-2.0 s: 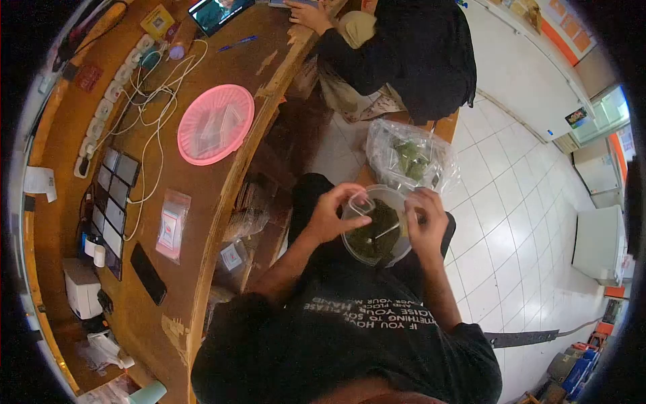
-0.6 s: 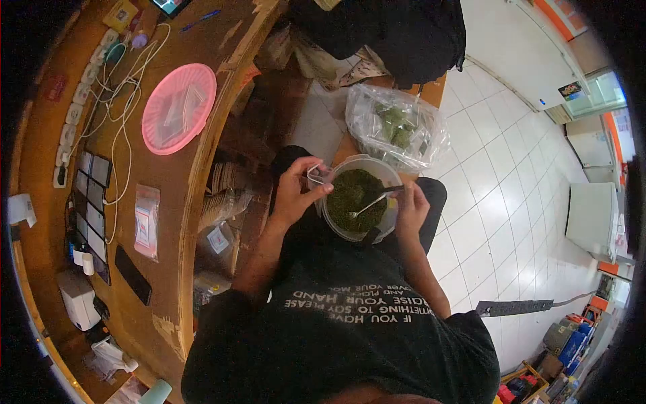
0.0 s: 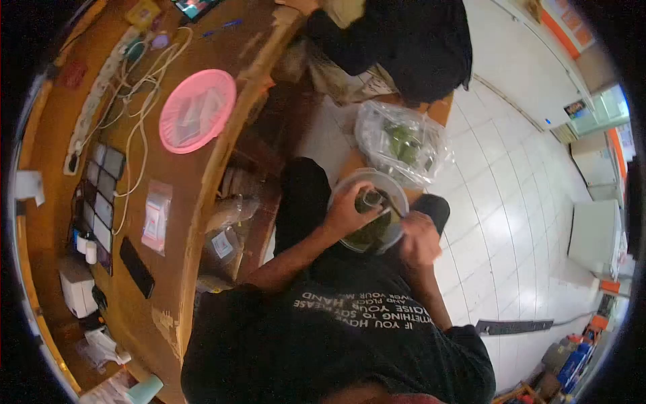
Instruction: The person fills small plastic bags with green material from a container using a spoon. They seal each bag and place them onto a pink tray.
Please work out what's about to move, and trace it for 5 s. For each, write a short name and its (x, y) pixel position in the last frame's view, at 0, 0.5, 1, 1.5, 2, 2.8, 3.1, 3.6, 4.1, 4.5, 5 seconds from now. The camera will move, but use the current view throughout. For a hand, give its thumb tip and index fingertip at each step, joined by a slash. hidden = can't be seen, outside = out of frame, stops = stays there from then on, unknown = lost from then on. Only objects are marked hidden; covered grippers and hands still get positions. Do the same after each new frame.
small clear zip bag: (370, 201) (353, 196) (366, 203) (369, 204) (366, 190) hidden hidden hidden hidden hidden hidden
small clear zip bag: hidden hidden hidden hidden hidden hidden hidden hidden (169, 94) (286, 117) (370, 185)
left hand: (377, 209)/(369, 185) (348, 188)/(360, 185) (362, 194)/(363, 193) (365, 197)/(364, 195) (353, 178)/(352, 176) (214, 105)/(197, 91) (232, 51)/(186, 29) (227, 100)/(199, 92) (180, 93)/(160, 87) (259, 115)/(264, 110) (362, 201)/(363, 191)
right hand: (411, 224)/(405, 223) (367, 220)/(366, 209) (378, 204)/(381, 200) (371, 202)/(373, 196) (377, 189)/(377, 187) (453, 185)/(473, 182) (429, 206)/(446, 199) (439, 194)/(451, 199) (442, 195)/(452, 198) (446, 193)/(447, 192) (382, 202)/(380, 194)

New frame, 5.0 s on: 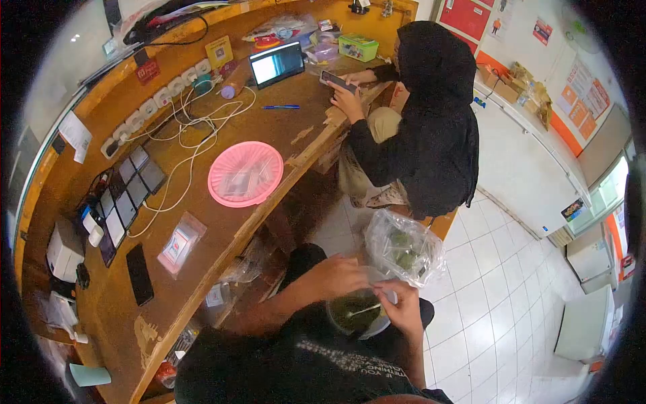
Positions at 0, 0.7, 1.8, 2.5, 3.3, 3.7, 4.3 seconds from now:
dark-handled spoon: hidden hidden hidden hidden hidden (364, 292) (388, 297)
small clear zip bag: (371, 278) (372, 279) (366, 289) (362, 287) (328, 260) (332, 261) (346, 268)
left hand: (363, 289)/(365, 281) (371, 289)/(369, 285) (371, 306)/(375, 275) (367, 301)/(375, 274) (334, 272)/(334, 246) (340, 274)/(336, 248) (352, 283)/(351, 257)
right hand: (378, 292)/(377, 286) (373, 294)/(372, 296) (374, 294)/(378, 290) (377, 294)/(378, 291) (370, 290)/(370, 287) (369, 284)/(364, 284) (409, 292)/(400, 293)

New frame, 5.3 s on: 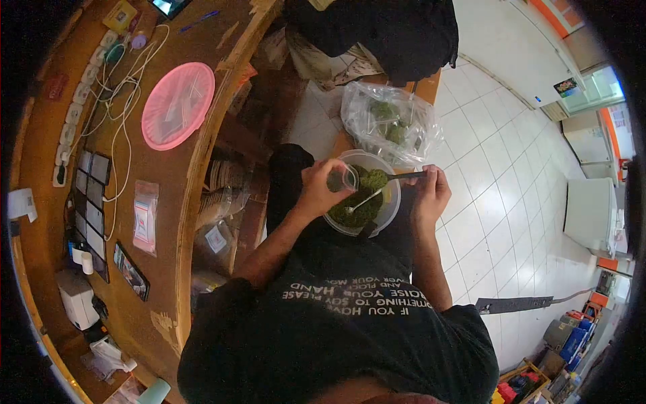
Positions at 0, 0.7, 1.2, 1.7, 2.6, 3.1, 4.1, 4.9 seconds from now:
dark-handled spoon: (397, 177) (403, 169) (365, 204) hidden hidden hidden hidden hidden
small clear zip bag: (346, 180) (356, 178) (345, 174) (362, 181) (361, 189) (352, 163) hidden hidden
left hand: (351, 190)/(343, 167) (365, 185)/(354, 162) (338, 170)/(352, 165) (359, 175)/(362, 173) (359, 182)/(359, 177) (333, 149)/(335, 147) (198, 103)/(174, 102) (200, 106)/(176, 102)
right hand: (433, 169)/(420, 170) (439, 165)/(429, 164) (354, 202)/(354, 190) (376, 183)/(375, 179) (367, 182)/(366, 178) (366, 164)/(365, 162) (421, 138)/(417, 131) unknown

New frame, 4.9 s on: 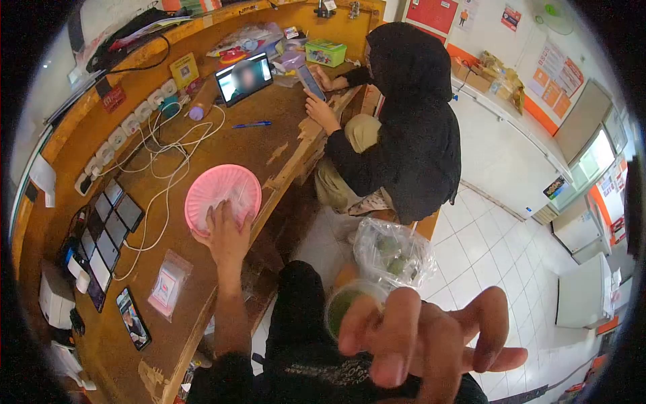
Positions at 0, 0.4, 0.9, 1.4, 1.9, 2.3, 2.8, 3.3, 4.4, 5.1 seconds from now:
left hand: (248, 216)/(228, 202) (249, 217)/(229, 201) (249, 217)/(228, 202) (251, 217)/(226, 200) (251, 219)/(226, 204) (246, 217)/(223, 208) (256, 199)/(240, 194) (362, 288)/(362, 282) (372, 301)/(367, 298) (374, 303)/(378, 289)
right hand: (485, 354)/(475, 362) (505, 340)/(473, 349) (477, 327)/(409, 338) (332, 309)/(331, 309) (348, 349)/(346, 328) (349, 338)/(348, 321) (363, 321)/(362, 305) (380, 298)/(385, 286) (374, 304)/(376, 305) (385, 303)/(384, 305)

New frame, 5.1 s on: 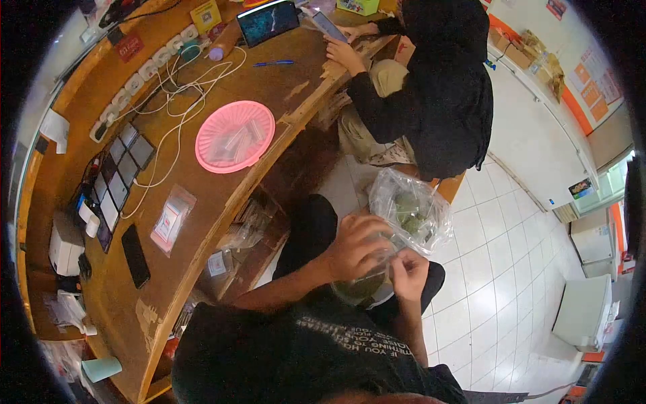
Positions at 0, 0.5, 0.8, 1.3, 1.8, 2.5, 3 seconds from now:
dark-handled spoon: hidden hidden hidden hidden hidden (379, 262) (397, 261)
small clear zip bag: (387, 255) (377, 255) (375, 255) (350, 235) (334, 226) (333, 225) (355, 244)
left hand: (380, 256)/(386, 242) (378, 265)/(381, 240) (361, 234)/(360, 227) (354, 249)/(359, 220) (338, 240)/(340, 212) (336, 237)/(338, 210) (358, 258)/(359, 229)
right hand: (392, 259)/(391, 261) (386, 262)/(387, 258) (394, 261)/(394, 258) (393, 261)/(389, 250) (359, 277)/(356, 270) (391, 254)/(384, 256) (428, 262)/(420, 260)

